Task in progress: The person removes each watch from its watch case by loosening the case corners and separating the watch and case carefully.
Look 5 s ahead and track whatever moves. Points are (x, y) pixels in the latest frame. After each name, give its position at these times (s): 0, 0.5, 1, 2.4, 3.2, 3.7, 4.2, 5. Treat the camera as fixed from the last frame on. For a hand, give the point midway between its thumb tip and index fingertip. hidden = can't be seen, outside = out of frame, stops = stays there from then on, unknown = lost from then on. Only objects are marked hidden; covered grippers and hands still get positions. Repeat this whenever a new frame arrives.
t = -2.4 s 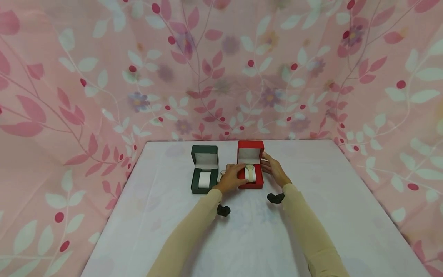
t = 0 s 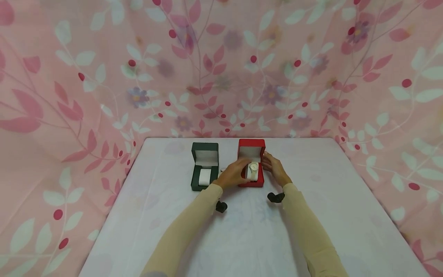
right hand: (262, 154) (262, 154) (259, 156) (246, 171) (248, 175) stops

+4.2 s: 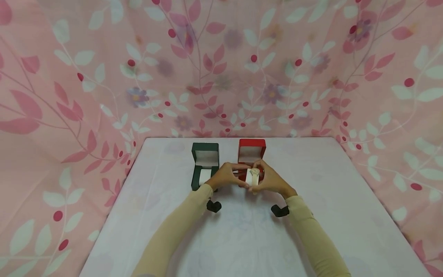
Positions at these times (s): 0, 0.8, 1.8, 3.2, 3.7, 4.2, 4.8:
cream wristwatch: (255, 175) (255, 174) (254, 174) (257, 181) (261, 182) (264, 182) (272, 174)
right hand: (251, 179) (250, 177) (247, 177) (253, 181) (257, 180) (262, 176) (271, 168)

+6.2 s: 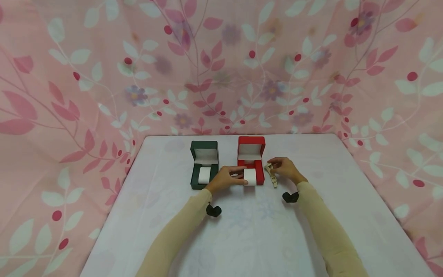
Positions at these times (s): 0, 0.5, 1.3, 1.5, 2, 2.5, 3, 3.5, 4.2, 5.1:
left hand: (245, 176) (245, 176) (245, 175) (245, 176) (246, 176) (245, 173) (246, 168) (248, 168) stops
right hand: (268, 167) (265, 166) (270, 166) (269, 166) (271, 162) (271, 155) (269, 158) (269, 158) (265, 160) (259, 163)

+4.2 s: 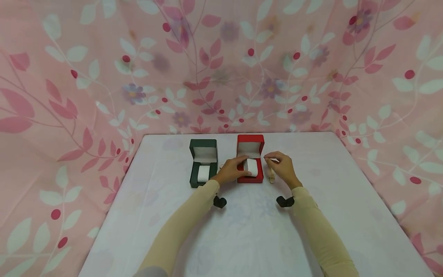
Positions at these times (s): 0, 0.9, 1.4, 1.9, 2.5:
right hand: (264, 158) (258, 162) (254, 166) (255, 166) (257, 163)

